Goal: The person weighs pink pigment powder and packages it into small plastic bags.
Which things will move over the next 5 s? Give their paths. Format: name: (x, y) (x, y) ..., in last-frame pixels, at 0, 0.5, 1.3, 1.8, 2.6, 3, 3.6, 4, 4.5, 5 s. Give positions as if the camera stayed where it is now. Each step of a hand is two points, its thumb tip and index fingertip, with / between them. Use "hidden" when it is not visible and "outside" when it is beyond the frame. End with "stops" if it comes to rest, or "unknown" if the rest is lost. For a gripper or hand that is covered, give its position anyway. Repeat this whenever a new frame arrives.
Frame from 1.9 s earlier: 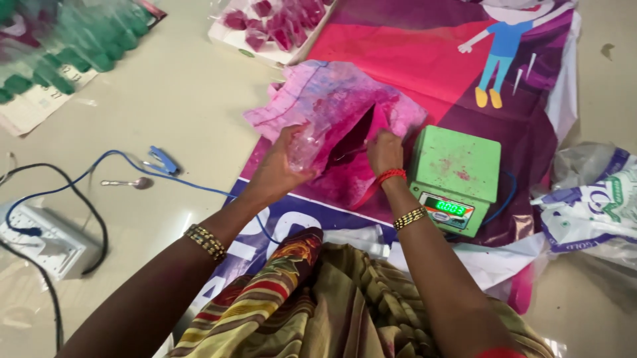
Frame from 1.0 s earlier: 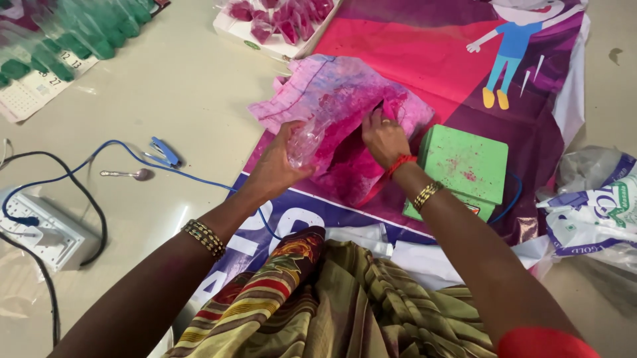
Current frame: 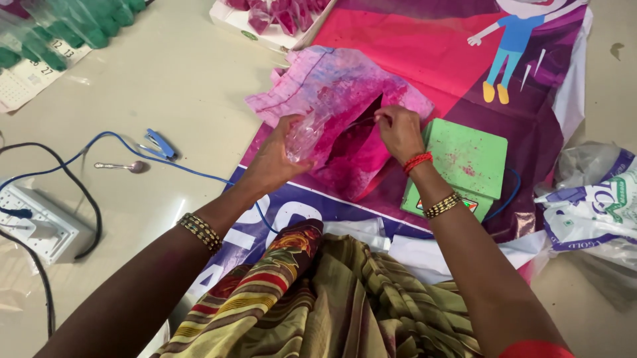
small clear plastic bag: (303, 140) (301, 140) (299, 141) (298, 143) (300, 142) (306, 143) (310, 144) (312, 142) (310, 145) (315, 153)
metal spoon: (365, 120) (360, 133) (362, 130) (371, 127) (361, 143) (350, 156) (359, 142) (354, 140) (371, 128) (372, 126)
left hand: (316, 164)/(302, 117) (315, 165)/(302, 118) (313, 166)/(299, 118) (311, 167)/(299, 119) (313, 167)/(301, 120) (319, 168)/(306, 121) (319, 170)/(306, 123) (319, 166)/(305, 120) (314, 172)/(302, 127) (316, 177)/(305, 135)
right hand: (381, 116)/(377, 110) (370, 132)/(365, 128) (380, 128)/(372, 124) (380, 112)/(372, 114) (379, 133)/(372, 131) (369, 142)/(362, 139) (377, 137)/(372, 132) (376, 145)/(365, 138) (384, 133)/(379, 128) (390, 132)/(381, 122)

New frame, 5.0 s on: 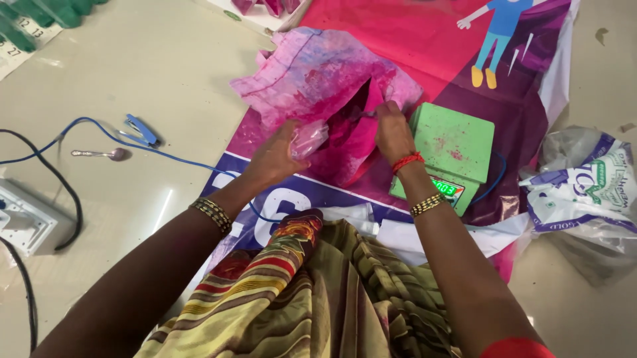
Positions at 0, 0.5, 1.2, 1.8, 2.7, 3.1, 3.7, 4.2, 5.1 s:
small clear plastic bag: (309, 140) (304, 143) (309, 141) (325, 154) (322, 146) (322, 140) (302, 137) (304, 136) (318, 132)
metal spoon: (366, 114) (363, 119) (363, 130) (371, 131) (377, 127) (364, 129) (363, 131) (371, 125) (359, 120)
left hand: (309, 165)/(299, 122) (312, 169)/(303, 127) (318, 170)/(308, 127) (333, 174)/(331, 132) (335, 172)/(327, 126) (327, 166)/(314, 127) (307, 161)/(291, 122) (305, 159)/(293, 119) (322, 150)/(307, 119)
right hand: (383, 120)/(375, 110) (382, 118)/(373, 108) (363, 122)/(363, 108) (328, 175)/(319, 169) (336, 169)/(326, 162) (374, 125)/(372, 113) (377, 125)/(379, 120) (395, 123)/(392, 123) (384, 118)/(377, 112)

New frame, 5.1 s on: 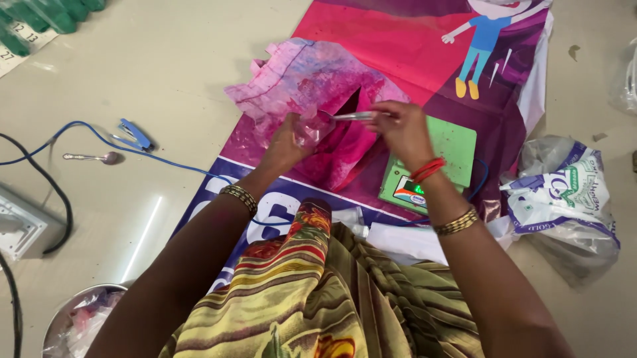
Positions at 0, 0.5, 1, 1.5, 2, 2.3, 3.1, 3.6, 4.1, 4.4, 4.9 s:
small clear plastic bag: (312, 129) (298, 128) (296, 132) (297, 132) (302, 132) (308, 131) (316, 127) (306, 121) (311, 109) (323, 118) (342, 131)
metal spoon: (351, 116) (359, 110) (353, 132) (351, 137) (371, 121) (369, 113) (341, 112) (365, 108) (353, 144) stops
left hand: (315, 146)/(301, 117) (302, 147)/(286, 113) (299, 151)/(284, 120) (298, 152)/(283, 120) (302, 152)/(288, 119) (307, 152)/(292, 119) (321, 148)/(303, 113) (314, 141)/(294, 106) (324, 137)/(309, 103) (336, 144)/(319, 103) (318, 157)/(305, 118)
right hand: (374, 115)/(368, 110) (381, 112)/(377, 103) (371, 132)/(369, 132) (377, 137)/(373, 135) (403, 122)/(399, 121) (404, 108)/(398, 108) (366, 108)/(359, 102) (398, 111)/(393, 106) (338, 105)/(342, 80) (327, 107)/(323, 102) (346, 113)/(339, 110)

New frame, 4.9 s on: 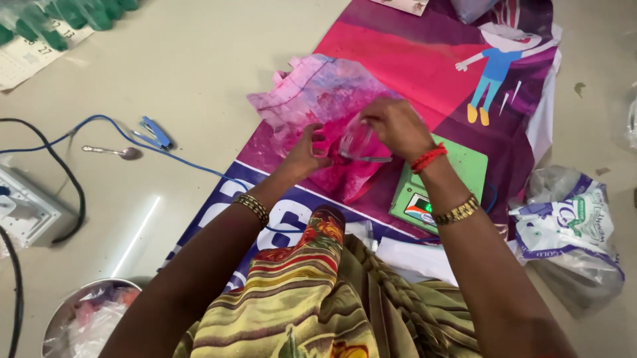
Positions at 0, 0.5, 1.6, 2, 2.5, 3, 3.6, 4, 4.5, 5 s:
small clear plastic bag: (359, 139) (373, 142) (390, 154) (442, 142) (452, 153) (453, 155) (453, 155) (453, 155) (455, 153) (391, 176)
left hand: (333, 163)/(323, 123) (350, 160)/(345, 138) (374, 157)/(378, 156) (372, 161)/(376, 165) (365, 163)/(367, 168) (361, 158)/(362, 158) (350, 146)/(346, 137) (350, 166)/(351, 148) (353, 166)/(355, 150) (382, 205)/(390, 142)
right hand: (367, 121)/(360, 118) (382, 120)/(380, 115) (419, 146)/(414, 138) (463, 129)/(460, 125) (463, 162)/(466, 156) (507, 196)/(508, 190) (498, 198)/(502, 191) (495, 190)/(500, 185) (463, 163)/(465, 158) (408, 173)/(400, 167)

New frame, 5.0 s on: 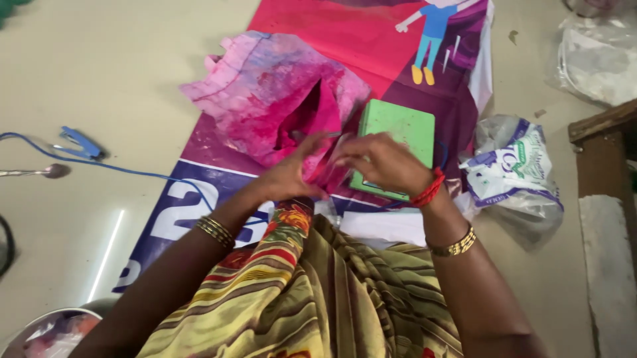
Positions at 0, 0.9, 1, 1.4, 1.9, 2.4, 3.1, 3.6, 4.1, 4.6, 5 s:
small clear plastic bag: (331, 167) (246, 144) (246, 141) (246, 140) (247, 141) (263, 137) (280, 137) (263, 136) (233, 139) (236, 139) (239, 139)
metal spoon: (315, 135) (307, 136) (302, 128) (302, 116) (311, 124) (329, 115) (313, 114) (319, 108) (301, 128) (310, 122) (310, 130)
left hand: (328, 199)/(325, 131) (258, 167)/(244, 140) (256, 166)/(244, 140) (257, 162)/(243, 137) (257, 164)/(243, 139) (271, 163)/(253, 137) (290, 166)/(275, 138) (276, 162)/(262, 132) (246, 159)/(231, 135) (250, 160)/(236, 135) (253, 161)/(238, 136)
right hand: (343, 164)/(334, 158) (321, 133)/(322, 129) (321, 126)/(319, 121) (323, 111)/(317, 106) (334, 122)/(330, 120) (362, 117)/(358, 114) (349, 111)/(341, 107) (353, 111)/(348, 102) (323, 121)/(318, 116) (327, 120)/(323, 115) (332, 127)/(328, 125)

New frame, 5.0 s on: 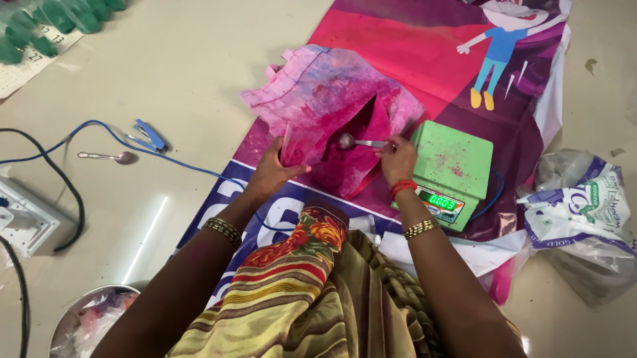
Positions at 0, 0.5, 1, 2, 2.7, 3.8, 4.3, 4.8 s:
small clear plastic bag: (298, 145) (304, 144) (302, 146) (334, 138) (311, 137) (405, 141) (455, 134) (456, 154)
metal spoon: (364, 142) (369, 141) (366, 146) (388, 123) (378, 128) (365, 138) stops
left hand: (309, 168)/(297, 142) (314, 169)/(300, 141) (312, 169)/(296, 141) (342, 170)/(329, 139) (329, 159)/(315, 126) (376, 188)/(375, 139) (364, 182)/(364, 153) (364, 185)/(364, 158)
right hand: (387, 142)/(383, 139) (391, 142)/(386, 139) (391, 147)/(387, 145) (430, 123)/(423, 118) (410, 132)/(403, 126) (419, 128)/(416, 121) (471, 130)/(470, 129) (487, 177)/(492, 173)

